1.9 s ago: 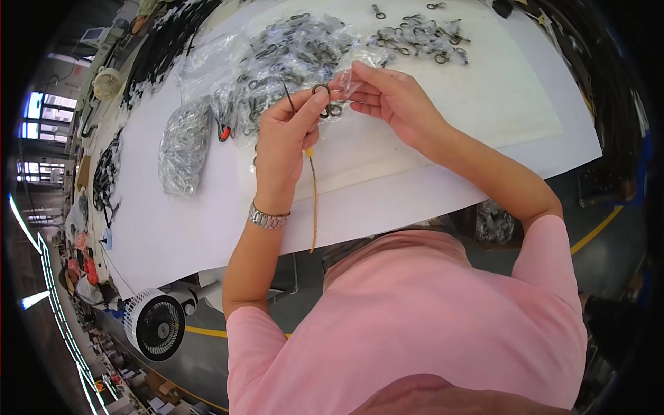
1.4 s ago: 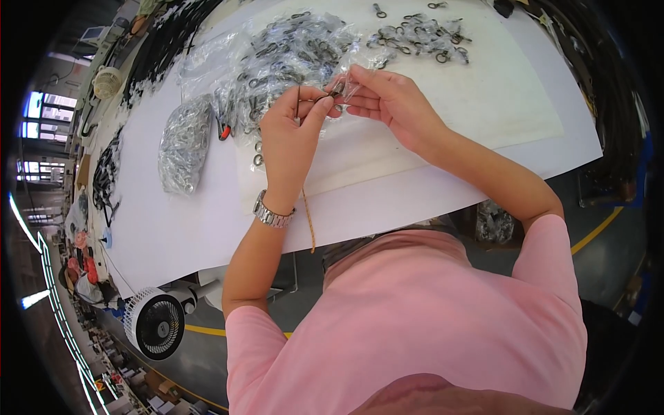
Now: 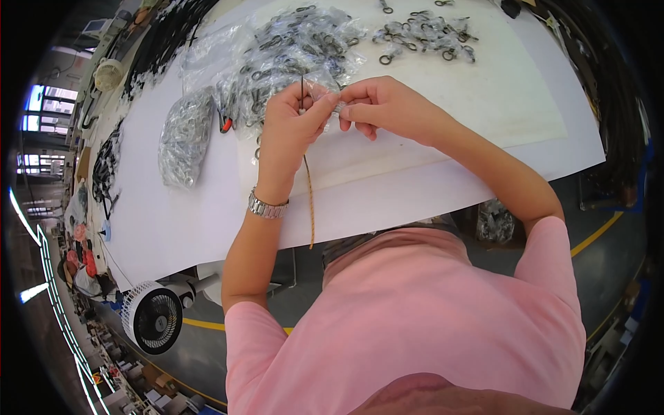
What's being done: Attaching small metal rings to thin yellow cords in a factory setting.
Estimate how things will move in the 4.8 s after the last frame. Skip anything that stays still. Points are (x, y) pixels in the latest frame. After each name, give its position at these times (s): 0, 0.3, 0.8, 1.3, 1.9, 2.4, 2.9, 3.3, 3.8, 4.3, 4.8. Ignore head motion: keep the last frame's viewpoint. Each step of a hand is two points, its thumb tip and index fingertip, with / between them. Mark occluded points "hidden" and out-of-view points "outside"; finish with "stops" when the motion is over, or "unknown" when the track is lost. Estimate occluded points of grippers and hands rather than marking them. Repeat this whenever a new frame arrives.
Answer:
yellow-handled awl with cord: (303, 130) (307, 125) (298, 158) (310, 169) (310, 135) (319, 141) (315, 132) (319, 122) (325, 122) (322, 119) (320, 118)
metal ring clasp with clear plastic sleeve: (337, 104) (335, 101) (337, 100) (345, 89) hidden hidden hidden hidden hidden hidden hidden
left hand: (335, 95)/(334, 97) (332, 88)/(336, 86) (329, 99)/(347, 81) (340, 96)/(347, 77) (320, 95)/(332, 63) (331, 104)/(347, 61) (323, 102)/(335, 58) (329, 101)/(335, 53) (329, 109)/(350, 65) (329, 106)/(339, 58) (327, 103)/(331, 52)
right hand: (341, 108)/(334, 119) (345, 110)/(351, 112) (349, 95)/(357, 109) (353, 90)/(357, 108) (384, 33)/(350, 48) (395, 30)/(362, 41) (381, 38)/(349, 52) (373, 45)/(338, 60) (396, 30)/(365, 39) (385, 38)/(358, 48) (371, 45)/(342, 60)

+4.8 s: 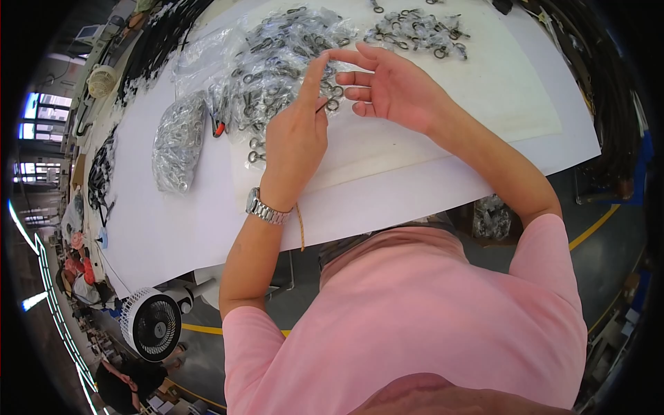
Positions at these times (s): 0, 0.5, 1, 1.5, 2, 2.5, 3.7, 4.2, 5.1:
yellow-handled awl with cord: (312, 119) (321, 123) (319, 122) (315, 121) (313, 119) (325, 126) stops
left hand: (319, 104)/(322, 53) (332, 117)/(349, 62) (328, 114)/(344, 66) (320, 107)/(330, 60) (314, 114)/(324, 61) (331, 114)/(354, 63) (333, 117)/(351, 76) (335, 118)/(352, 76) (335, 110)/(344, 67)
right hand: (363, 45)/(334, 61) (352, 61)/(332, 72) (378, 38)/(353, 49) (369, 44)/(343, 57) (354, 51)/(325, 75) (351, 64)/(332, 78) (379, 38)/(353, 50) (376, 41)/(352, 52) (375, 43)/(352, 52)

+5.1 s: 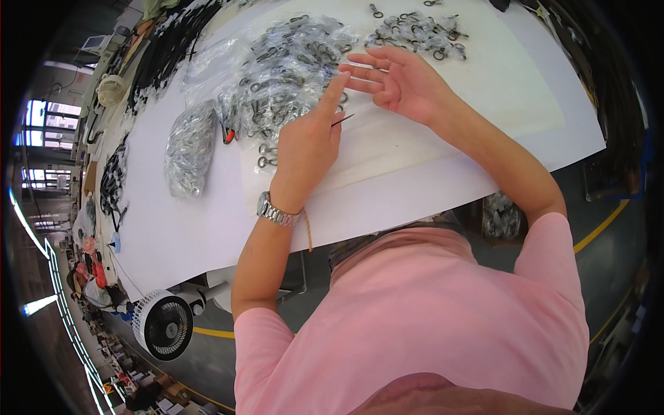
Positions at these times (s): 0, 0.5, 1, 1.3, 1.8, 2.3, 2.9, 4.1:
yellow-handled awl with cord: (326, 129) (345, 110) (351, 105) (360, 96) (366, 93) (361, 86) (329, 107) (288, 114)
left hand: (338, 116)/(344, 73) (353, 107)/(353, 91) (361, 100)/(350, 105) (365, 100)/(356, 102) (367, 103)/(364, 108) (372, 94)/(359, 99) (346, 97)/(338, 103) (301, 78)/(312, 90)
right hand: (373, 48)/(352, 58) (369, 56)/(352, 56) (361, 65)/(346, 60) (371, 63)/(358, 57) (377, 69)/(365, 66) (393, 34)/(383, 19) (391, 51)/(377, 37) (325, 40)/(330, 45)

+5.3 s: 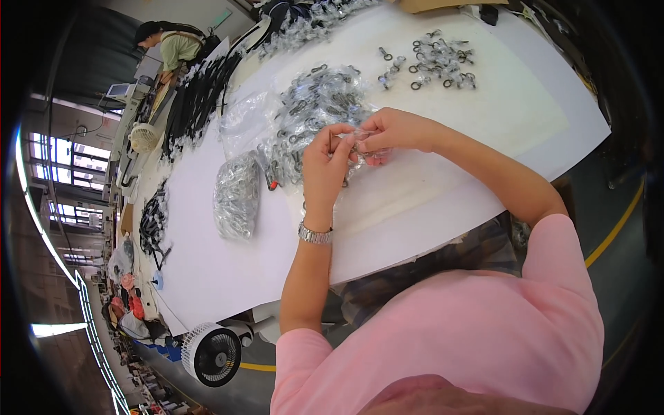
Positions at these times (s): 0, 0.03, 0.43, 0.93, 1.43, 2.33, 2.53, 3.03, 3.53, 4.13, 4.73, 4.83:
yellow-handled awl with cord: (330, 158) (330, 159) (337, 163) (338, 158) (325, 163) (363, 190) (355, 189) (348, 187) (343, 182) (335, 165) (336, 182) (334, 183)
metal ring clasp with clear plastic sleeve: (358, 141) (359, 141) (368, 143) (370, 146) (369, 110) (371, 130) (365, 134) (358, 129) (359, 130) (357, 130) (357, 147) (358, 149)
left hand: (352, 137)/(353, 133) (350, 136)/(352, 135) (356, 138)/(357, 158) (358, 140)/(358, 155) (345, 131)/(349, 135) (372, 141)/(386, 145) (365, 139)/(377, 141) (361, 137)/(371, 141) (349, 133)/(356, 129) (353, 133)/(354, 140) (344, 133)/(351, 136) (345, 135)/(350, 138)
right hand: (361, 148)/(365, 153) (361, 146)/(365, 151) (364, 148)/(369, 153) (367, 154)/(374, 159) (365, 117)/(363, 124) (362, 104)/(344, 119) (360, 120)/(352, 135) (366, 107)/(357, 120) (364, 107)/(361, 123) (362, 115)/(350, 129) (355, 136)/(353, 152) (355, 139)/(354, 155)

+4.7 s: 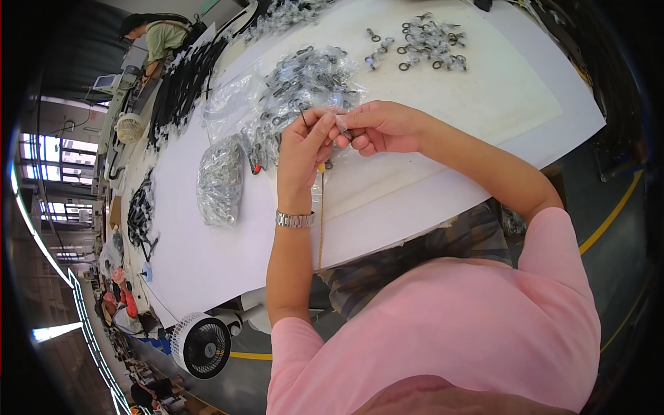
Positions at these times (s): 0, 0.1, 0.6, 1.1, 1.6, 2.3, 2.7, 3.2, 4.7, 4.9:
yellow-handled awl with cord: (321, 164) (318, 165) (316, 147) (313, 173) (318, 170) (311, 125) (349, 113) (355, 92) (333, 163) (327, 164)
metal ring clasp with clear plastic sleeve: (342, 128) (344, 129) (334, 123) (336, 118) (340, 112) hidden hidden hidden hidden hidden
metal ring clasp with clear plastic sleeve: hidden hidden hidden hidden hidden (363, 120) (376, 100) (390, 72) (353, 115) (348, 112)
left hand: (329, 113)/(336, 116) (330, 115)/(335, 118) (332, 116)/(335, 112) (330, 125)/(342, 110) (339, 120)/(339, 100) (327, 113)/(330, 107) (359, 118)/(357, 115) (369, 97)/(373, 105) (351, 123)/(358, 123) (343, 120)/(350, 118)
right hand: (341, 116)/(338, 133) (341, 119)/(339, 136) (343, 131)/(351, 132) (345, 118)/(354, 133) (351, 116)/(353, 130) (375, 124)/(379, 118) (378, 92)/(377, 95) (393, 62)/(386, 63) (352, 100)/(341, 112) (357, 92)/(345, 102)

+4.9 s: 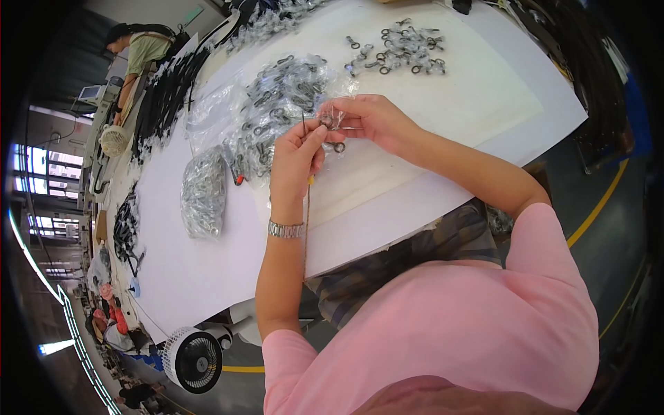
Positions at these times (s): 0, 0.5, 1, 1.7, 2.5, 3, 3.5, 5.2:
yellow-handled awl with cord: (310, 172) (310, 170) (300, 157) (305, 155) (298, 155) (300, 159) (304, 165) (300, 154)
metal ring clasp with clear plastic sleeve: (330, 119) (326, 119) (330, 120) (332, 119) (326, 136) (329, 135) (320, 124) hidden
left hand: (325, 127)/(332, 125) (312, 121)/(317, 118) (319, 124)/(322, 121) (321, 121)/(327, 132) (319, 122)/(317, 124) (318, 127)/(321, 125) (302, 124)/(313, 108) (302, 122)/(314, 116)
right hand: (338, 99)/(327, 110) (342, 94)/(330, 103) (342, 93)/(327, 104) (334, 111)/(322, 108) (329, 137)/(333, 144) (334, 130)/(331, 140) (335, 123)/(334, 124) (344, 109)/(338, 97)

